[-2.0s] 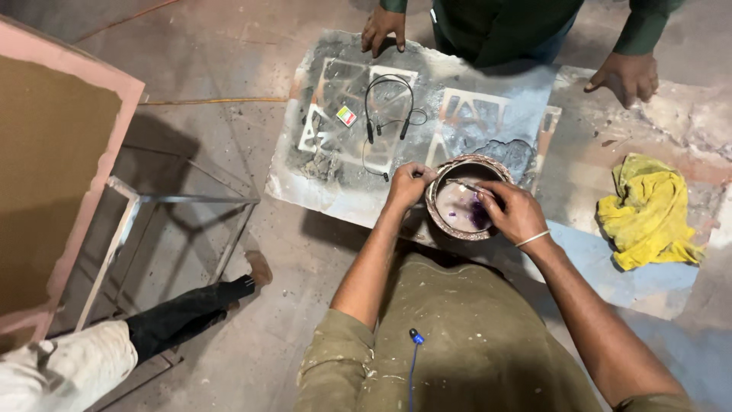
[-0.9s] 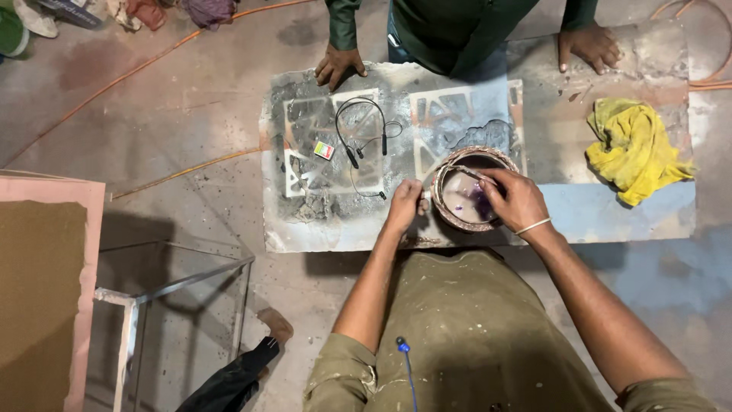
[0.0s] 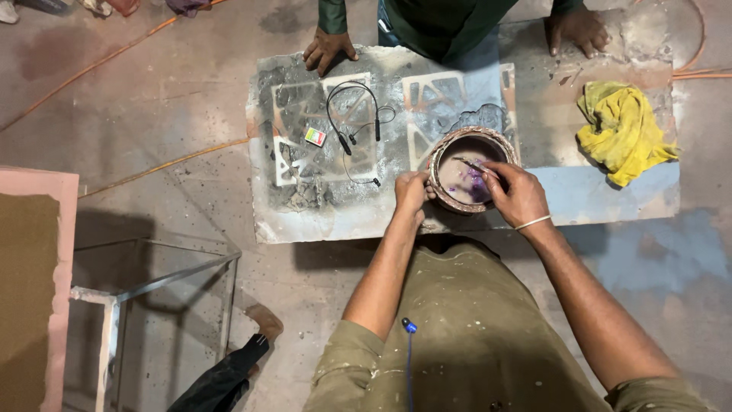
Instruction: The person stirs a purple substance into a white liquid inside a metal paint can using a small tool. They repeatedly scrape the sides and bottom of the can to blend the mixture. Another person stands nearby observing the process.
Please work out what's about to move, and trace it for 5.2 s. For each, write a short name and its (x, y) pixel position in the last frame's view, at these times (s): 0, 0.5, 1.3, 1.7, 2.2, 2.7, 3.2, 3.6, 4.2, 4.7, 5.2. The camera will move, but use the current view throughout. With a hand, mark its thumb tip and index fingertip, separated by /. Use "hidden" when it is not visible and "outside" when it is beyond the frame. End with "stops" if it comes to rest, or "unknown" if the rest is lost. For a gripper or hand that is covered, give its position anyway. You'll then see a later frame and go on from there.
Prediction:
metal paint can: (472, 171) (472, 168) (481, 167) (475, 166) (471, 163) (474, 162) (475, 161) (478, 151) (478, 156) (475, 165) (470, 164)
left hand: (427, 173)/(433, 177) (421, 173)/(427, 174) (443, 169)/(433, 182) (430, 172)/(431, 180) (424, 180)/(431, 182) (422, 182)/(425, 178) (413, 189)/(420, 184) (393, 191)/(405, 204) (435, 161)/(425, 181) (427, 180)/(432, 186) (419, 181)/(428, 182)

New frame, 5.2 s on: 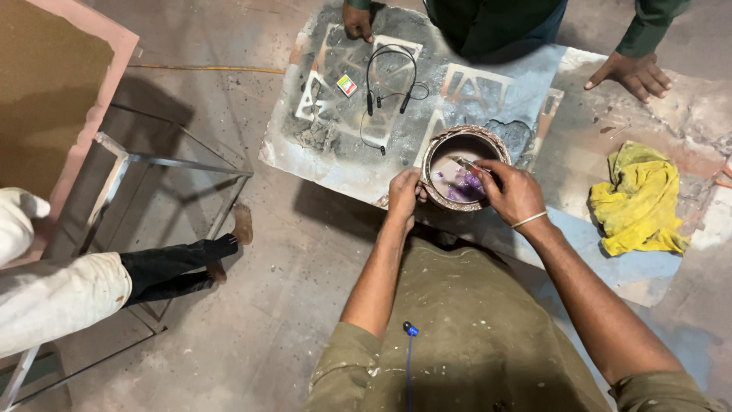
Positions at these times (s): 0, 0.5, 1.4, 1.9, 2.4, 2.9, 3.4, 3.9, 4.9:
metal paint can: (465, 168) (465, 168) (469, 164) (467, 162) (468, 169) (459, 173) (453, 168) (436, 152) (448, 167)
small red-handled pliers: (472, 167) (472, 169) (475, 168) (474, 169) (474, 179) (467, 173) (455, 176) (447, 142) hidden
left hand: (419, 170)/(426, 174) (417, 172)/(424, 179) (436, 168)/(425, 188) (424, 175)/(428, 182) (423, 183)/(427, 187) (420, 199)/(426, 207) (416, 184)/(418, 200) (413, 184)/(411, 191) (422, 202)/(423, 208)
right hand: (480, 175)/(478, 163) (478, 176)/(476, 163) (484, 177)/(481, 166) (483, 177)/(481, 166) (479, 183)/(475, 171) (474, 179)/(473, 169) (460, 182)/(458, 171) (435, 151)/(439, 149) (443, 239)/(446, 231)

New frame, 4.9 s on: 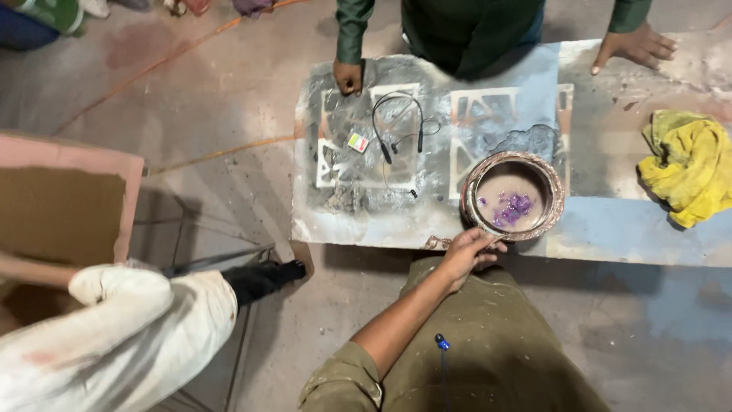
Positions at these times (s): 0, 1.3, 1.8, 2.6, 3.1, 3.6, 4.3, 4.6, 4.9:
metal paint can: (512, 197) (531, 188) (525, 178) (542, 185) (526, 184) (528, 182) (524, 179) (520, 182) (521, 175)
left hand: (490, 235)/(493, 242) (501, 210)/(502, 223) (490, 219)/(497, 218) (492, 220)/(497, 230) (487, 210)/(491, 226) (485, 209)/(491, 222) (480, 211)/(481, 224) stops
right hand: (539, 272)/(536, 261) (592, 293)/(576, 264) (641, 335)/(608, 292) (507, 223)/(502, 233) (506, 226)/(500, 234) (506, 226)/(493, 235) (498, 226)/(494, 229) (495, 229)/(491, 233) (486, 244)/(480, 248)

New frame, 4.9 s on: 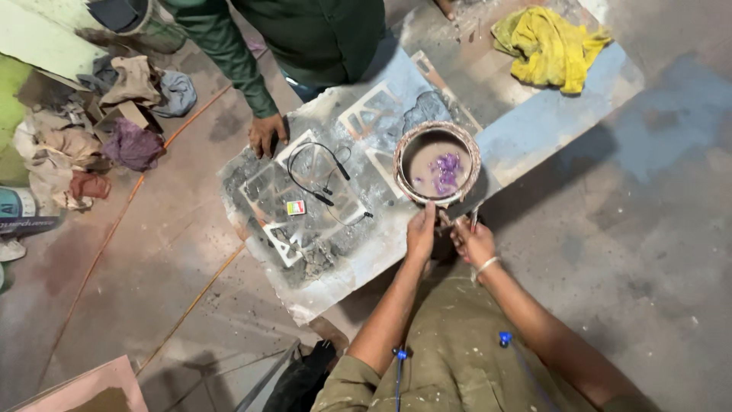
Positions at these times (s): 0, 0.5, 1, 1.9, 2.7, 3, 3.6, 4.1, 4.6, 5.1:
metal paint can: (437, 164) (446, 150) (446, 150) (446, 150) (446, 150) (446, 150) (442, 151) (443, 156) (452, 154) (453, 151)
small red-handled pliers: (472, 224) (464, 217) (462, 213) (438, 214) (459, 217) (465, 215) (485, 195) (483, 190) (476, 188) (475, 188)
twisted strip of can rim: hidden (434, 225) (443, 219) (424, 211) (431, 220) (421, 224) stops
left hand: (430, 206)/(443, 218) (422, 217)/(450, 214) (425, 213)/(449, 218) (419, 206)/(424, 194) (411, 220)/(405, 209) (414, 217)/(412, 206) (412, 170)/(399, 161) (400, 160)/(397, 162) (381, 159)/(404, 168) (408, 160)/(412, 174)
right hand: (459, 224)/(457, 231) (447, 229)/(459, 209) (452, 225)/(452, 212) (445, 225)/(429, 204) (460, 228)/(455, 190) (465, 224)/(462, 207) (476, 200)/(482, 184) (475, 196)/(478, 182) (468, 191)/(472, 177) (468, 194)/(471, 180)

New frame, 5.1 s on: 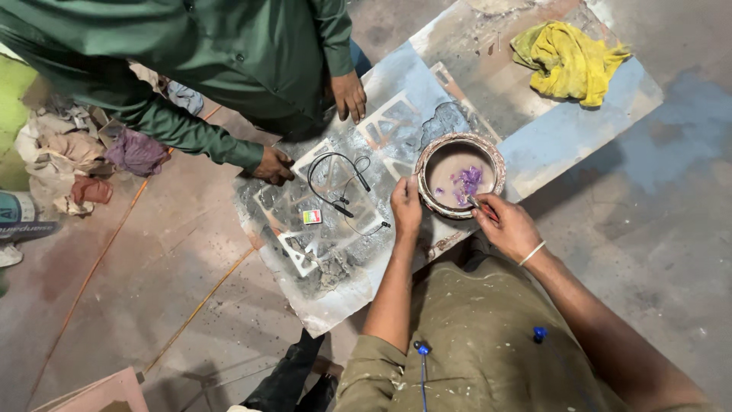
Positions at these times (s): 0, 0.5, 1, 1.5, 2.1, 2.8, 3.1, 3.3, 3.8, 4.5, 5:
metal paint can: (460, 175) (458, 172) (449, 171) (443, 172) (449, 174) stops
small red-handled pliers: (482, 207) (453, 200) (461, 201) (463, 201) (461, 193) (498, 197) (498, 187) (500, 181) (505, 162) (498, 221) (500, 234)
left hand: (413, 178)/(417, 192) (403, 175)/(417, 182) (410, 179)/(415, 183) (399, 179)/(403, 181) (400, 166)/(406, 165) (374, 198)/(383, 198) (409, 234)/(409, 226) (412, 238)/(403, 232) (404, 238)/(398, 237) (411, 242)/(394, 227) (448, 203)/(450, 171)
right hand: (475, 214)/(477, 199) (450, 207)/(450, 193) (454, 207)/(457, 191) (457, 207)/(461, 193) (457, 202)/(461, 186) (489, 202)/(495, 189) (500, 196)/(496, 178) (506, 189)/(500, 175) (510, 172)/(502, 155) (502, 234)/(498, 217) (487, 244)/(492, 237)

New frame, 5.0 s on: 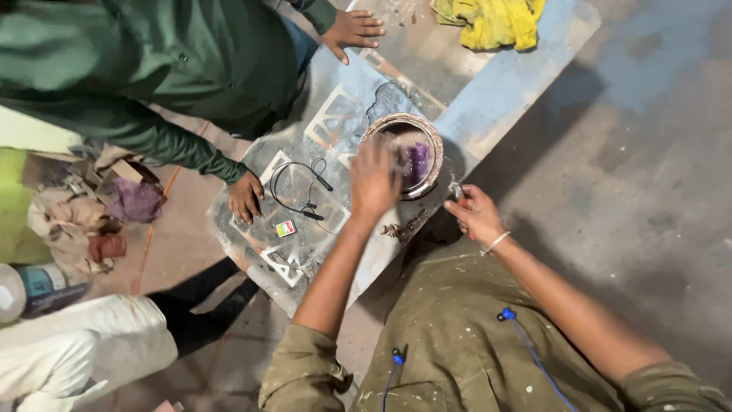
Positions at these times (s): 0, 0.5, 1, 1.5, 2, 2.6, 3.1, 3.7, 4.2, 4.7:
metal paint can: (404, 157) (404, 152) (400, 147) (395, 159) (395, 160) (389, 160) (382, 157) (379, 163) (380, 168) (383, 183)
small red-handled pliers: (457, 191) (462, 155) (458, 153) (436, 145) (427, 140) (426, 134) (439, 147) (437, 155) stops
left hand: (394, 171)/(388, 140) (378, 155)/(365, 157) (378, 154)/(358, 129) (400, 129)/(399, 111) (398, 126)/(399, 113) (393, 127)/(395, 112) (407, 140)/(412, 130) (412, 133)/(417, 126) (405, 108)/(400, 108) (407, 173)/(410, 156)
right hand: (447, 203)/(451, 195) (455, 161)/(453, 149) (466, 163)/(475, 154) (451, 150)/(451, 146) (449, 144)/(443, 137) (443, 140)/(430, 131) (439, 157)/(435, 152) (433, 160)/(428, 161) stops

